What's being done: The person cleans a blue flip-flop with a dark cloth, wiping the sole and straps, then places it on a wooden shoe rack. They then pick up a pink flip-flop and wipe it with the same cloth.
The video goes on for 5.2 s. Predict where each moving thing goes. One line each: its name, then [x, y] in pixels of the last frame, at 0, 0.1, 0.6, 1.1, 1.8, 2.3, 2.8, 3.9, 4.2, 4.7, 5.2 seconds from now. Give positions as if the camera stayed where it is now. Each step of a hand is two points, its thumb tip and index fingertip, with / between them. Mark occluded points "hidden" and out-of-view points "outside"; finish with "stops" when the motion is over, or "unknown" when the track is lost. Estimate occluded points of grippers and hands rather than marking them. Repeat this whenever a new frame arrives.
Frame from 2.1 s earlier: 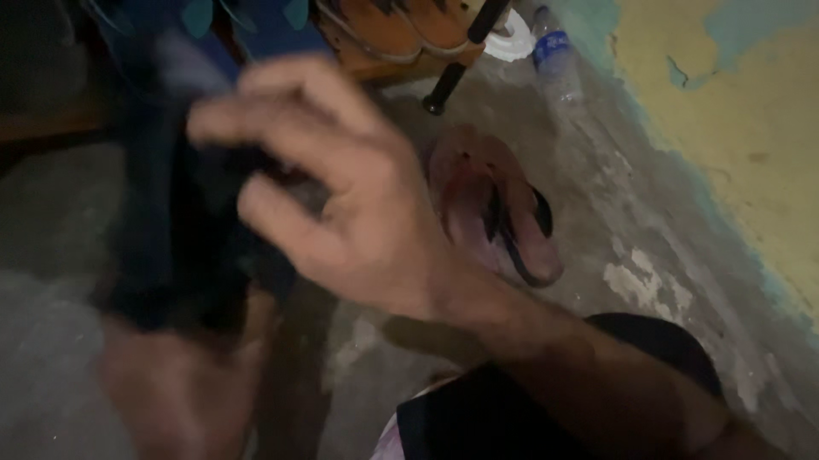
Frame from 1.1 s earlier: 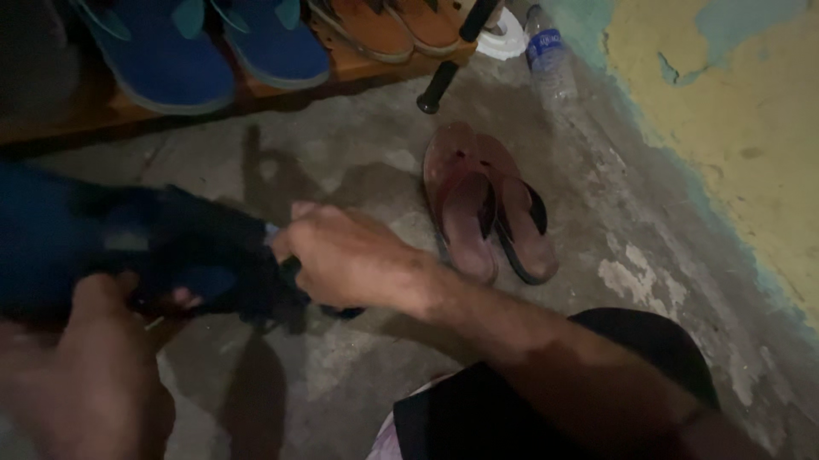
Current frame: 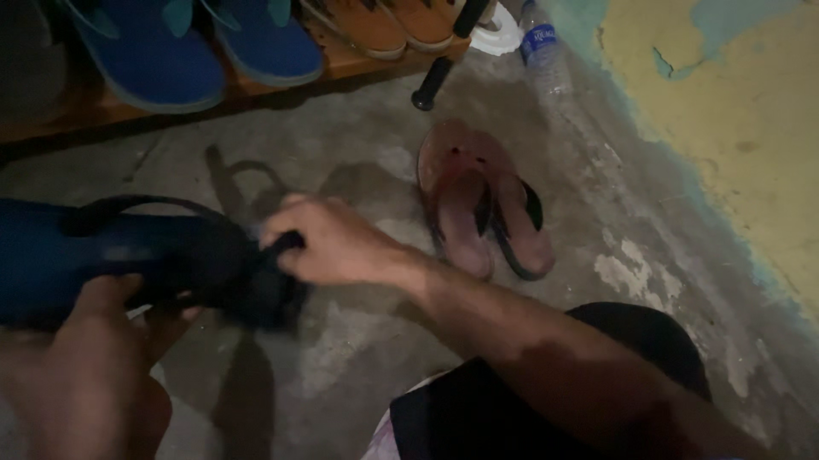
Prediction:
blue flip-flop with dark straps: [109, 262] [108, 261] [106, 261] [111, 251] [193, 246] [208, 244] [176, 241] [204, 237] [175, 254] [195, 240] [201, 232]
dark cloth: [262, 281] [287, 256] [299, 202] [323, 208] [278, 193] [293, 205] [319, 198] [258, 232] [164, 212] [249, 214] [252, 212]
left hand: [119, 289]/[55, 292] [118, 294]/[41, 289] [88, 302]/[43, 299] [98, 299]/[55, 300] [225, 294]/[198, 273] [238, 296]/[196, 282] [198, 279]/[193, 286] [234, 280]/[205, 292] [233, 289]/[196, 283] [230, 285]/[204, 293] [233, 278]/[197, 287]
right hand: [289, 259]/[271, 248] [318, 248]/[294, 236] [314, 189]/[305, 172] [340, 191]/[328, 176] [309, 209]/[286, 187] [313, 217]/[280, 201] [339, 174]/[321, 160] [292, 255]/[256, 241] [239, 251]/[191, 233] [284, 254]/[251, 239] [298, 233]/[259, 207]

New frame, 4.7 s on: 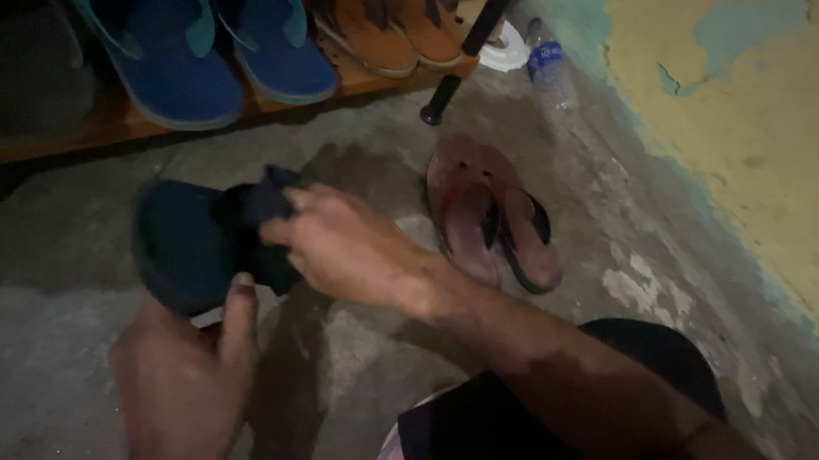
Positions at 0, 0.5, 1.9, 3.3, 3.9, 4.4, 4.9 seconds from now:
blue flip-flop with dark straps: [209, 245] [215, 237] [220, 232] [182, 306] [205, 278] [187, 299] [175, 275]
dark cloth: [262, 220] [266, 218] [308, 225] [300, 184] [283, 212] [275, 261] [258, 262]
left hand: [243, 290]/[216, 298] [246, 283]/[210, 292] [235, 291]/[216, 304] [157, 335]/[216, 346] [235, 289]/[245, 312] [230, 334]/[199, 319] [161, 272]/[217, 315]
right hand: [296, 260]/[264, 244] [312, 239]/[274, 213] [332, 183]/[313, 190] [302, 183]/[315, 159] [302, 209]/[293, 178] [290, 311]/[264, 235] [273, 300]/[257, 242]

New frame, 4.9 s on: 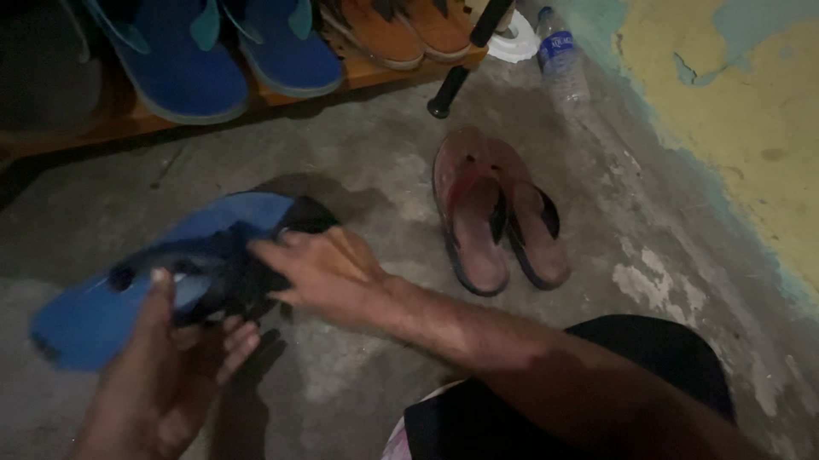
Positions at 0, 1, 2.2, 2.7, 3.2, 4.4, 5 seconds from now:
blue flip-flop with dark straps: [173, 275] [131, 283] [150, 251] [149, 254] [131, 251] [228, 343] [221, 297]
dark cloth: [256, 262] [253, 259] [247, 243] [274, 268] [225, 257] [248, 273] [284, 237]
left hand: [159, 272]/[216, 315] [184, 307]/[180, 317] [191, 318]/[161, 329] [178, 316]/[155, 310] [219, 318]/[168, 319] [181, 378]/[134, 332] [129, 357]/[85, 342]
right hand: [272, 299]/[255, 242] [270, 272]/[262, 227] [273, 276]/[254, 237] [275, 261]/[273, 225] [233, 266]/[221, 243] [293, 280]/[250, 234] [318, 255]/[300, 206]

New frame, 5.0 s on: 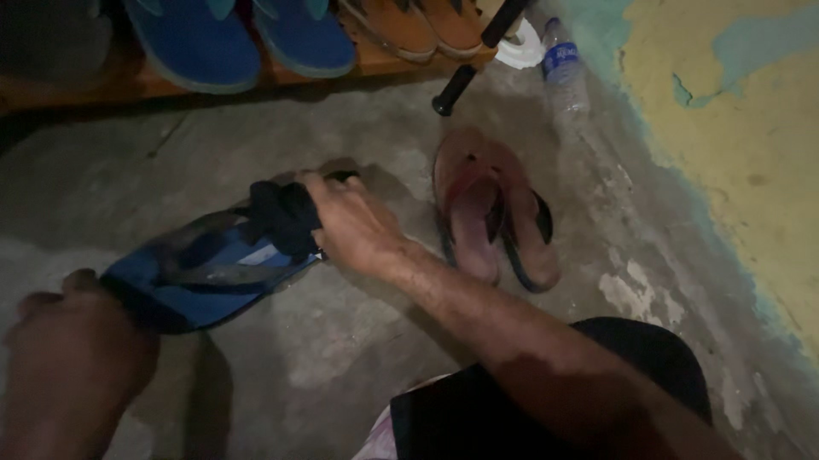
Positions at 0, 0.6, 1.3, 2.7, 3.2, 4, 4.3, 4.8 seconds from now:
blue flip-flop with dark straps: [218, 271] [226, 262] [127, 217] outside outside outside outside outside
dark cloth: [288, 215] [280, 220] [339, 187] stops
left hand: [121, 325]/[75, 307] [130, 290]/[112, 293] outside outside outside outside outside outside
right hand: [321, 236]/[307, 185] [305, 240]/[274, 227] [325, 217]/[313, 128] outside outside outside outside outside

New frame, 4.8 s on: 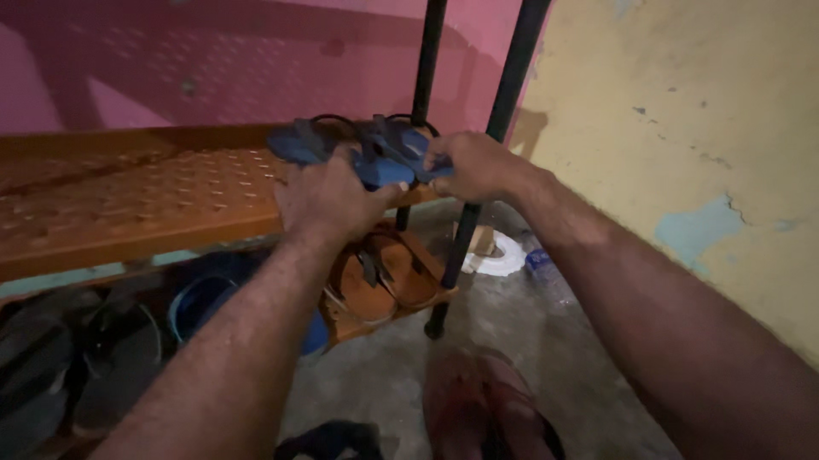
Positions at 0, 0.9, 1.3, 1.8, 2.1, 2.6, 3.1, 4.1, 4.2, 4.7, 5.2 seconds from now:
blue flip-flop with dark straps: [335, 151] [332, 158] [308, 158] [308, 158] [308, 158] [308, 158] [308, 158] hidden hidden hidden hidden
dark cloth: [330, 442] [330, 442] [330, 442] [330, 442] [330, 442] [330, 442] outside outside outside outside outside
blue flip-flop with dark straps: [407, 147] [394, 146] [378, 151] [378, 151] [378, 151] [378, 151] [378, 151] hidden hidden hidden hidden
pink flip-flop with red straps: [457, 415] [457, 415] [457, 415] [465, 446] [464, 453] outside outside outside stops
left hand: [399, 191]/[353, 155] [358, 211]/[328, 174] [319, 182]/[266, 131] unknown
right hand: [439, 188]/[431, 166] [401, 189]/[405, 168] [422, 195]/[427, 147] [459, 400]/[464, 372] [451, 398]/[457, 376] outside/[317, 442] outside/[301, 453] outside outside outside outside/[257, 456]

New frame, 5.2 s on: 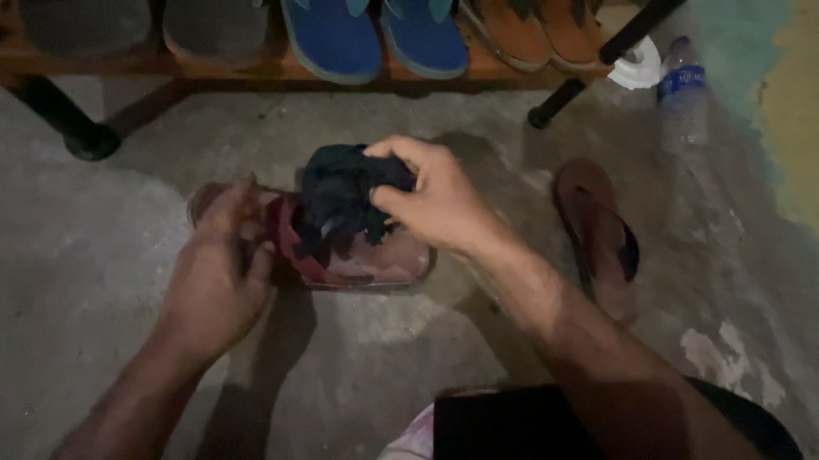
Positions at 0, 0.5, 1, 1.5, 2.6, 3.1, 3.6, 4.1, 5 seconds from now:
dark cloth: [346, 198] [348, 202] [356, 160] [336, 206] [328, 224] [340, 223] [363, 196] [371, 215] [320, 252]
pink flip-flop with red straps: [311, 243] [308, 240] [318, 249] [287, 245] [275, 245] [283, 244] [253, 207] [246, 187] [264, 190]
left hand: [267, 250]/[245, 179] [286, 268]/[263, 190] [282, 286]/[253, 246] [274, 267]/[272, 221] [254, 264]/[263, 225] [261, 259]/[269, 219] [231, 233]/[225, 198] [220, 218]/[210, 170] [262, 236]/[268, 173]
right hand: [373, 193]/[360, 160] [372, 201]/[361, 171] [380, 175]/[376, 136] [380, 219]/[364, 184] [338, 276]/[312, 247] [344, 269]/[310, 244] [372, 223]/[348, 193] [391, 217]/[371, 187] [307, 242]/[300, 215]

